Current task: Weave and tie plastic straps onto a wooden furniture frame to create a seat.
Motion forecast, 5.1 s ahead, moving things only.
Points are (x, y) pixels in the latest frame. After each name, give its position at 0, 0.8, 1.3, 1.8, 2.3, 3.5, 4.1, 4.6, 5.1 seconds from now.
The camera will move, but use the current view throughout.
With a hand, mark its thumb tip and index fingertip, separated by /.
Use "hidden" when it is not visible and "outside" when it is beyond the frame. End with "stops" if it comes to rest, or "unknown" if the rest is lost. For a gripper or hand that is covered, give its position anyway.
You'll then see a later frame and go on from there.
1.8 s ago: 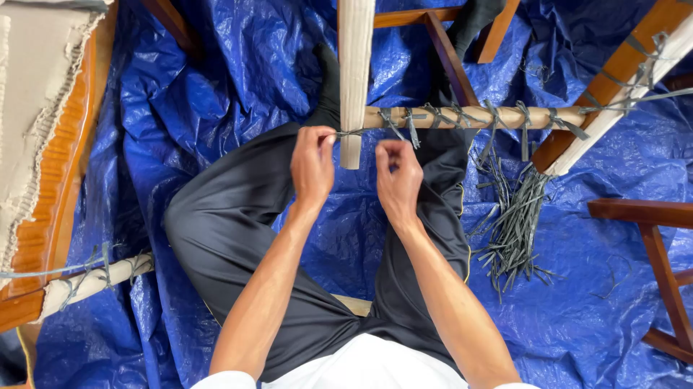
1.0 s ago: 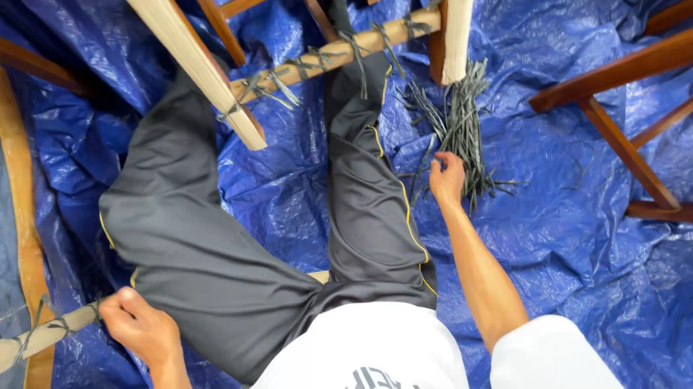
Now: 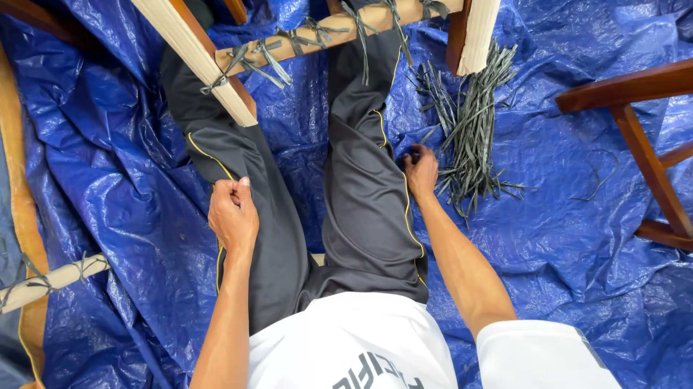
grey plastic strap: (420, 146) (323, 106) (249, 76) (200, 78) (216, 104) (211, 91) (216, 97) (214, 105) (205, 98)
left hand: (245, 179)/(240, 192) (236, 169)/(232, 162) (221, 76)/(238, 82) (182, 75)/(202, 74) (209, 106)/(208, 101) (210, 108)/(203, 110) (209, 117)/(201, 118) (221, 127)/(212, 127) (201, 99)/(193, 99)
right hand: (406, 154)/(413, 147) (312, 130)/(318, 131) (261, 76)/(262, 75) (242, 74)/(246, 72) (232, 103)/(234, 102) (217, 95)/(214, 88) (231, 99)/(228, 93) (223, 104)/(218, 97) (220, 102)/(210, 97)

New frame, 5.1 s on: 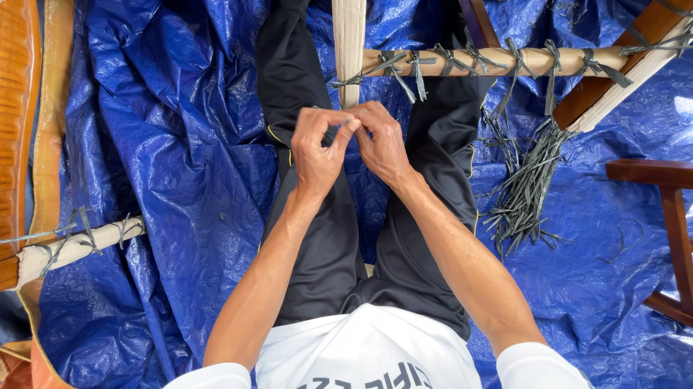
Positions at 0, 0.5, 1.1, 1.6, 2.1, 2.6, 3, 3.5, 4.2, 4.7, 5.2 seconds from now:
left hand: (355, 121)/(348, 120) (335, 112)/(337, 111) (339, 100)/(335, 125) (309, 106)/(314, 107) (306, 86)/(308, 90) (308, 79)/(311, 85) (335, 103)/(330, 89) (338, 105)/(334, 110) (338, 106)/(342, 111) (340, 107)/(343, 111) (339, 111)/(334, 103)
right hand: (352, 120)/(346, 113) (348, 123)/(344, 118) (348, 123)/(343, 113) (377, 105)/(364, 111) (391, 108)/(381, 113) (356, 106)/(365, 105) (359, 103)/(356, 111) (357, 107)/(353, 114) (340, 126)/(335, 133) (350, 110)/(350, 114) (350, 107)/(344, 111)

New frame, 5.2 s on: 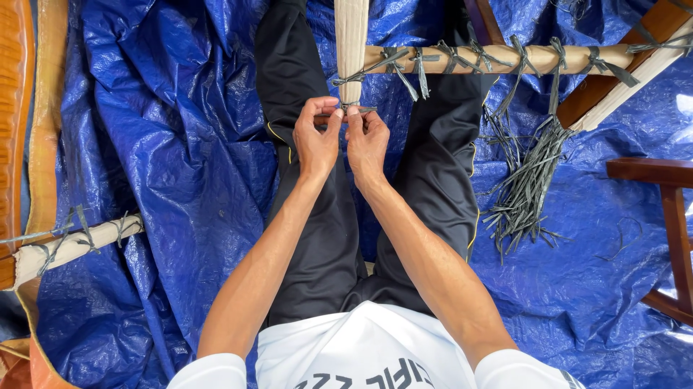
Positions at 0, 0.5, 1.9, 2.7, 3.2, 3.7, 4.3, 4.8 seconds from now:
grey plastic strap: (349, 110) (349, 110) (333, 101) stops
grey plastic strap: hidden hidden hidden (350, 133) (360, 138) (356, 2) (339, 16) (303, 27)
left hand: (340, 111)/(335, 103) (331, 98)/(328, 98) (345, 132)/(344, 126) (360, 148)/(369, 157) (353, 165)/(354, 177) (286, 22)/outside (301, 30)/(300, 29) (285, 30)/(277, 41)
right hand: (351, 108)/(345, 111) (368, 107)/(358, 116) (486, 193)/(495, 188) (360, 200)/(357, 193) (358, 135)/(346, 137) (371, 0)/outside (367, 16)/(361, 16) (338, 52)/(335, 43)

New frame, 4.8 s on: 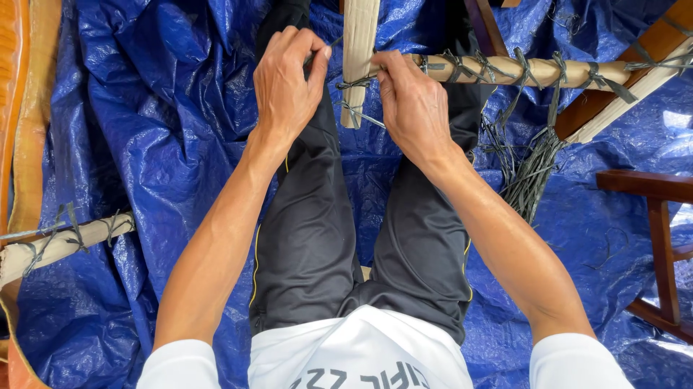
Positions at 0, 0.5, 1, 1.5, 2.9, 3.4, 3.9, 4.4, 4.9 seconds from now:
grey plastic strap: (346, 45) (367, 87) (359, 99) (334, 75) (346, 57) (361, 60) (352, 47) (326, 66) (347, 50)
left hand: (328, 47)/(319, 56) (335, 74)/(328, 81) (338, 99)/(331, 103) (359, 97)/(350, 100) (305, 40)/(316, 47) (331, 45)/(330, 50) (346, 62)/(339, 66) (317, 67)/(310, 71) (348, 51)/(336, 47)
right hand: (381, 71)/(377, 62) (377, 80)/(373, 70) (368, 79)/(365, 67) (348, 87)/(338, 58) (370, 74)/(380, 74) (384, 64)/(395, 69) (348, 70)/(349, 58) (348, 59)/(344, 55) (339, 68)/(341, 56)

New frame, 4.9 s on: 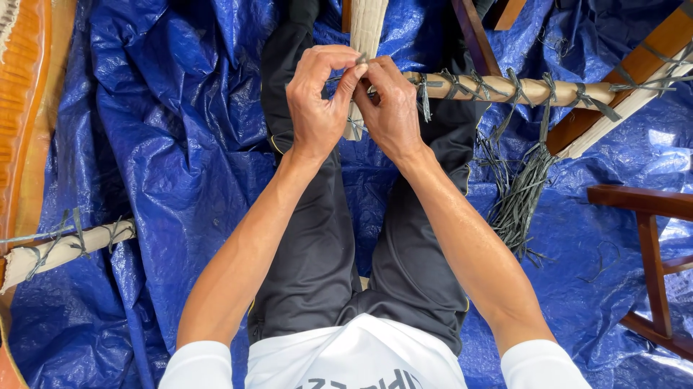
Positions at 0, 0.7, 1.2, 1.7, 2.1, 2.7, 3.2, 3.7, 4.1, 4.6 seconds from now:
left hand: (363, 64)/(352, 60) (355, 78)/(354, 66) (353, 72)/(348, 68) (342, 75)/(330, 60) (357, 80)/(351, 70) (352, 83)/(347, 76) (336, 78)/(330, 74) (326, 91)/(322, 83) (356, 168)/(355, 161) (366, 172)/(366, 169)
right hand: (352, 79)/(355, 69) (361, 66)/(370, 62) (360, 79)/(363, 68) (365, 76)/(363, 76) (365, 76)/(361, 78) (354, 66)/(355, 72) (390, 56)/(391, 74) (433, 96)/(428, 100) (416, 167)/(415, 171) (462, 180)/(461, 177)

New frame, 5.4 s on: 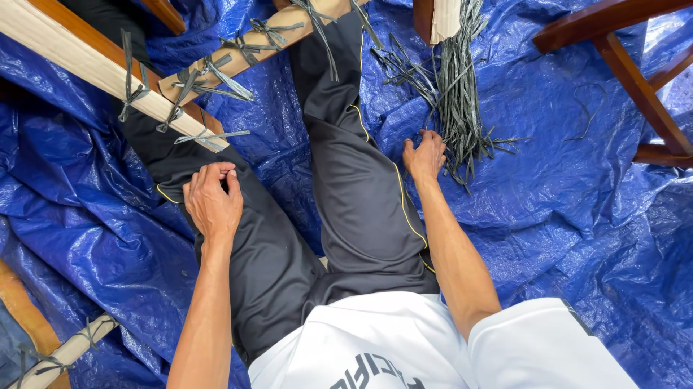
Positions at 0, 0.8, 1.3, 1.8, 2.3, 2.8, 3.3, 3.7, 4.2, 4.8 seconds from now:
grey plastic strap: hidden (231, 131) (172, 167) (164, 60) (49, 16) outside (13, 43) outside outside (4, 84)
left hand: (232, 171)/(231, 167) (232, 161)/(262, 155) (185, 188)/(196, 191) (79, 166)/(93, 162) (23, 51)/(12, 35) outside (6, 94)/(8, 98) outside outside outside
right hand: (408, 140)/(423, 130) (249, 206)/(239, 191) (180, 165)/(172, 177) outside (57, 13)/(56, 14) outside (42, 56)/(55, 57) outside (16, 95)/outside (21, 88)/outside

